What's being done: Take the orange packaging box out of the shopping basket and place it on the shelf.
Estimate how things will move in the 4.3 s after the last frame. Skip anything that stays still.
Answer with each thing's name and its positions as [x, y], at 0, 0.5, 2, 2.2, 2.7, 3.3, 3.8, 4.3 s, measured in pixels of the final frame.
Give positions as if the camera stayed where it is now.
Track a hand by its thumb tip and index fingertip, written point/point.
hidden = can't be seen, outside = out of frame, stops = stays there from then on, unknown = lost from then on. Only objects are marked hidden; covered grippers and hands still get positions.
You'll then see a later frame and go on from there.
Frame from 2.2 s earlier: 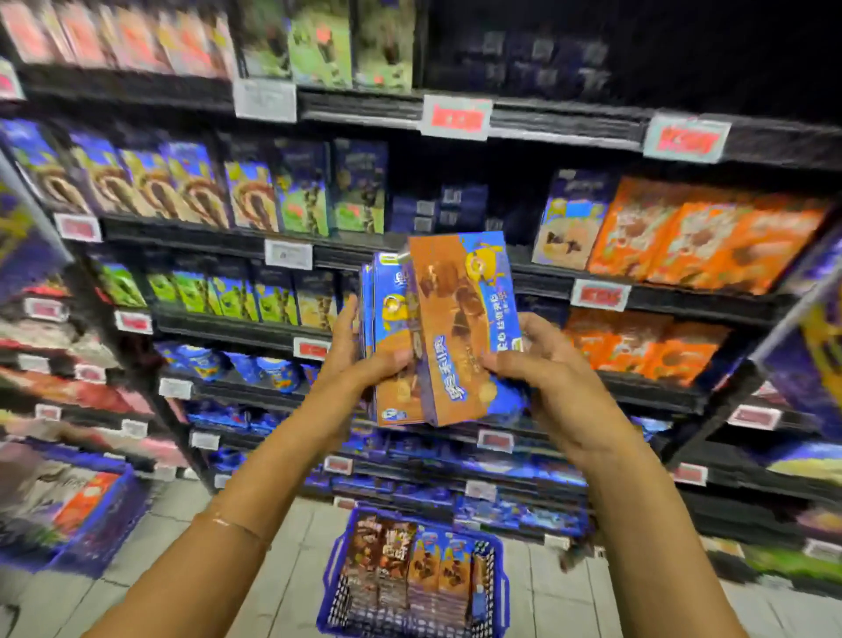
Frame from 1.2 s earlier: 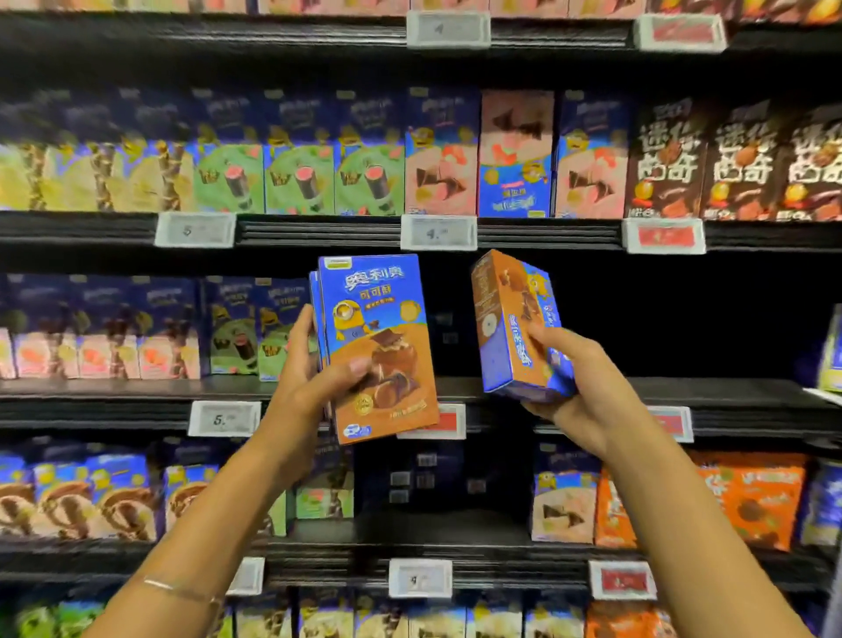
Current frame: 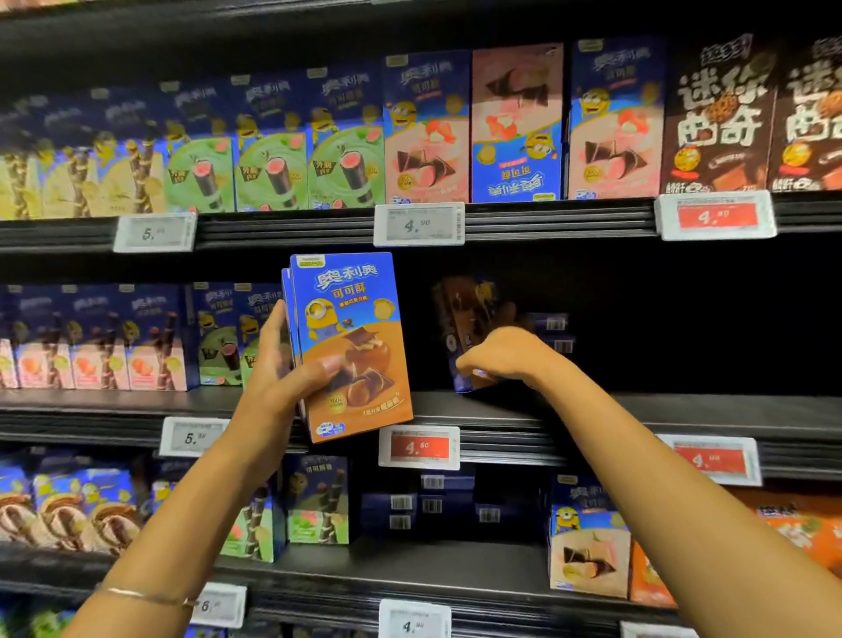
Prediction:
orange and blue Oreo box: [471, 329] [452, 330] [428, 318] [430, 325] stops
orange and blue Oreo box: [353, 345] [311, 349] [333, 344] [332, 350] [369, 347] [487, 320] [483, 325] [474, 322]
orange and blue Oreo box: hidden hidden hidden hidden [316, 312] [335, 341] [358, 346] [364, 346]
left hand: [336, 363]/[313, 300] [313, 369]/[301, 311] [333, 360]/[307, 299] [338, 359]/[314, 304] [315, 305]/[319, 305] [307, 308]/[302, 304] [333, 316]/[330, 311] [337, 316]/[337, 309]
right hand: [459, 367]/[479, 381] [426, 356]/[430, 352] [435, 310]/[458, 309] [416, 304]/[419, 305] [392, 347]/[405, 333] [504, 333]/[505, 339] [486, 322]/[514, 311] [479, 331]/[505, 310]

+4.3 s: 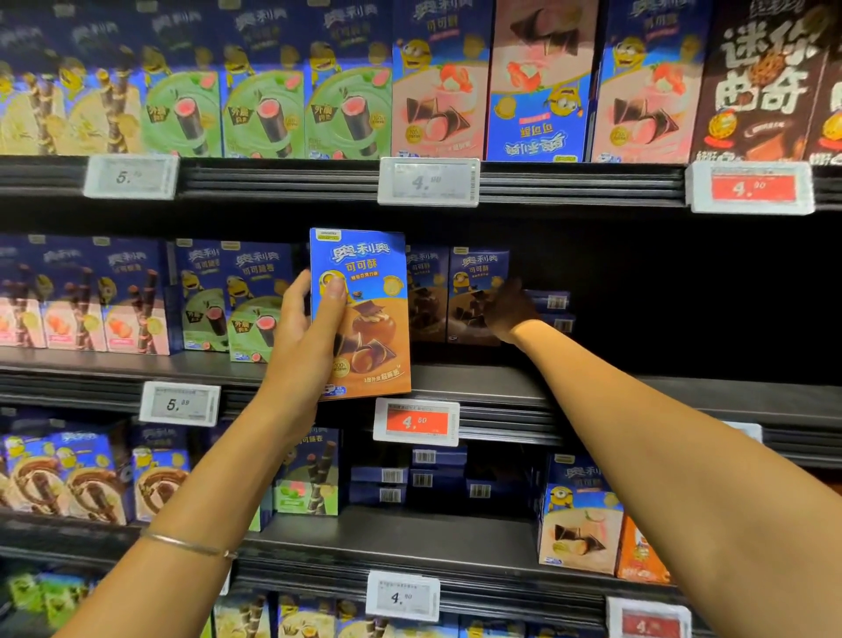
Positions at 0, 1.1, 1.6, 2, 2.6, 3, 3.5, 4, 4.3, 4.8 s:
orange and blue Oreo box: [362, 313] [416, 315] [479, 308] [553, 296] [541, 300] stops
orange and blue Oreo box: hidden [359, 274] [385, 315] [398, 313] [390, 312] [389, 314] [455, 302] [431, 300] [422, 298] [414, 296]
left hand: [335, 280]/[333, 274] [384, 278]/[363, 265] [376, 303]/[349, 271] [383, 301]/[359, 269] [374, 299]/[350, 270] [373, 300]/[350, 271] [417, 310]/[386, 271] [383, 289]/[370, 226] [377, 289]/[367, 228] [372, 291]/[368, 227]
right hand: [479, 306]/[506, 285] [435, 327]/[440, 318] [498, 321]/[497, 315] [578, 317]/[576, 316] [551, 304]/[553, 306] [517, 293]/[516, 302] [470, 316]/[477, 318] [453, 315]/[462, 315] [440, 308]/[456, 295] [437, 301]/[454, 286]

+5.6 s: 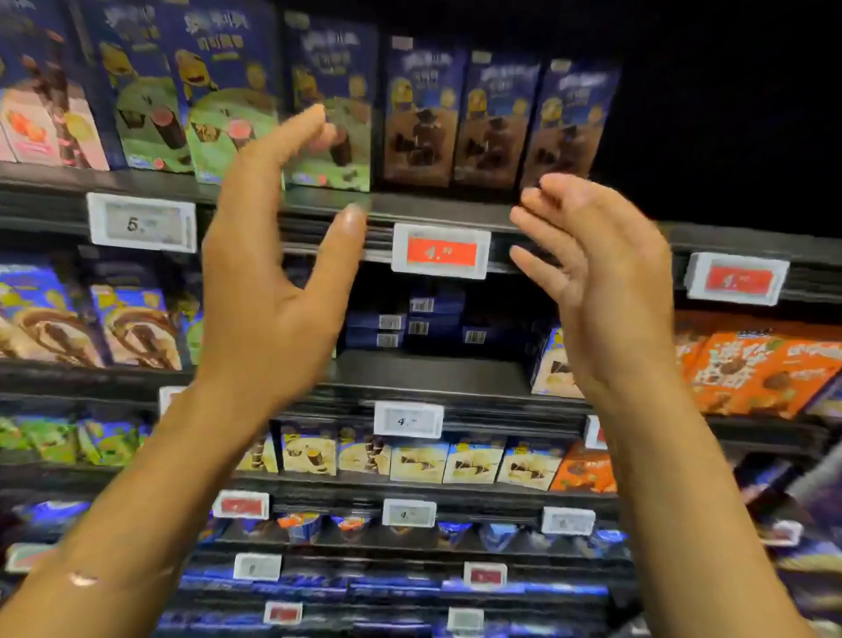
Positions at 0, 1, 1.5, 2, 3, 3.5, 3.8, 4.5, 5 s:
left hand: [344, 211]/[316, 136] outside outside outside outside outside outside outside outside
right hand: [576, 189]/[548, 184] outside outside outside outside outside outside outside outside

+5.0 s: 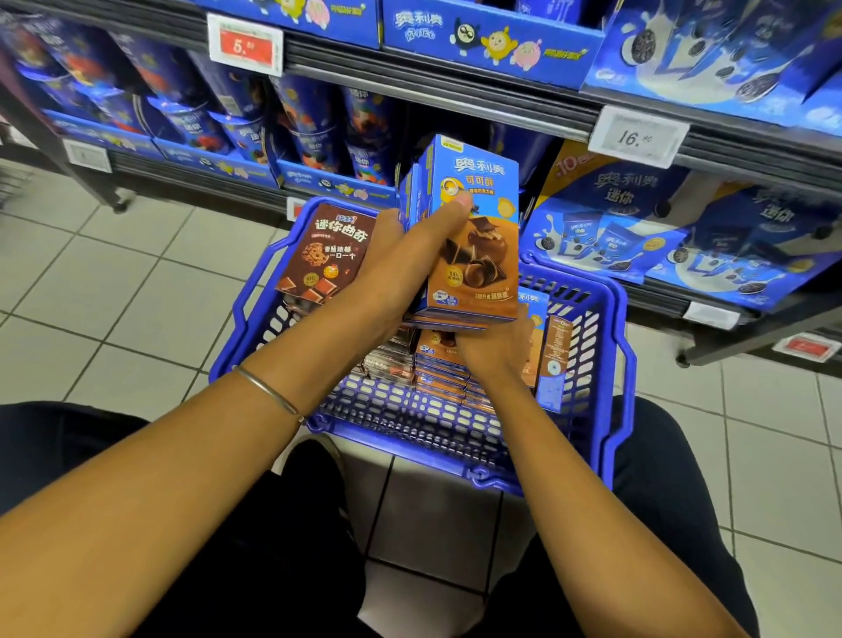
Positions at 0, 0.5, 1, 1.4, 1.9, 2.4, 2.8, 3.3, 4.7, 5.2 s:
orange and blue Oreo box: [471, 229] [470, 224] [465, 228] [452, 234] hidden hidden hidden hidden hidden hidden
orange and blue Oreo box: [529, 335] [517, 330] [524, 318] [546, 230] [544, 240] [548, 218] [575, 250] [568, 272] hidden hidden
orange and blue Oreo box: [554, 363] [554, 363] [554, 363] [554, 363] [554, 363] [552, 351] [555, 353] [574, 335] [533, 110] hidden
left hand: [464, 202]/[443, 216] [464, 195]/[437, 214] [464, 201]/[427, 215] [474, 185]/[451, 211] [497, 149]/[453, 205] [523, 208]/[464, 186] [540, 227]/[444, 195] [522, 235]/[452, 207] [460, 42]/[402, 113] unknown
right hand: [455, 315]/[474, 315] [485, 326]/[564, 326] [531, 300]/[571, 265] [550, 206]/[556, 188] [517, 208]/[521, 187] [552, 342]/[530, 334] [539, 374]/[521, 379] [577, 341]/[541, 335] [613, 118]/[557, 129] unknown

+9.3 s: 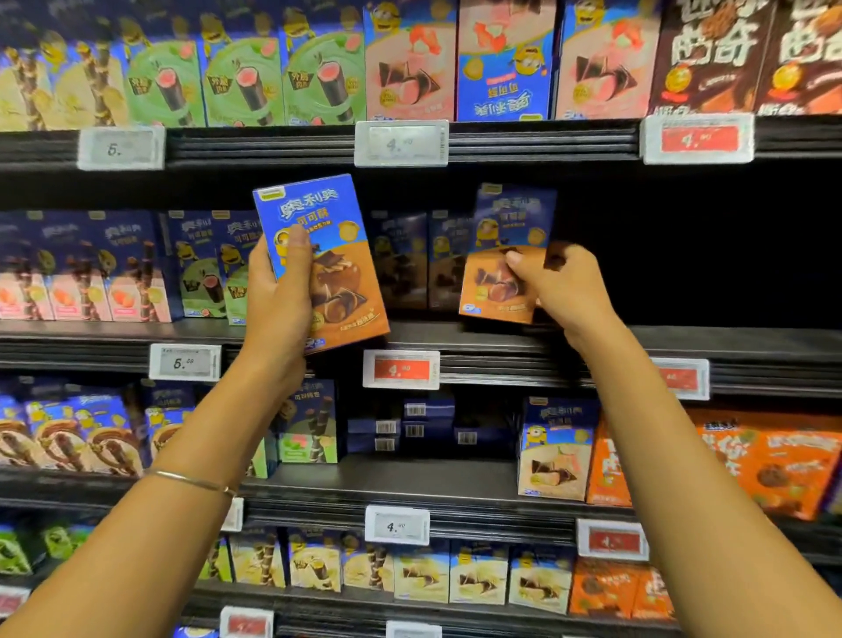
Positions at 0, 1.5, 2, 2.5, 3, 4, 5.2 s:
orange and blue Oreo box: hidden hidden hidden [306, 267] [283, 279] [296, 282] [454, 264]
orange and blue Oreo box: [324, 263] [366, 261] [384, 257] [388, 260] [407, 250] [393, 275] [393, 275]
left hand: [292, 228]/[294, 236] [336, 225]/[340, 232] [354, 216]/[349, 214] [288, 231]/[277, 219] [254, 262]/[232, 232] [269, 266]/[252, 239] [402, 255]/[402, 191]
right hand: [508, 256]/[522, 259] [527, 268]/[578, 240] [403, 253]/[428, 234] [409, 262]/[422, 250] [435, 261]/[438, 274] [406, 241]/[428, 256] [480, 277]/[488, 264]

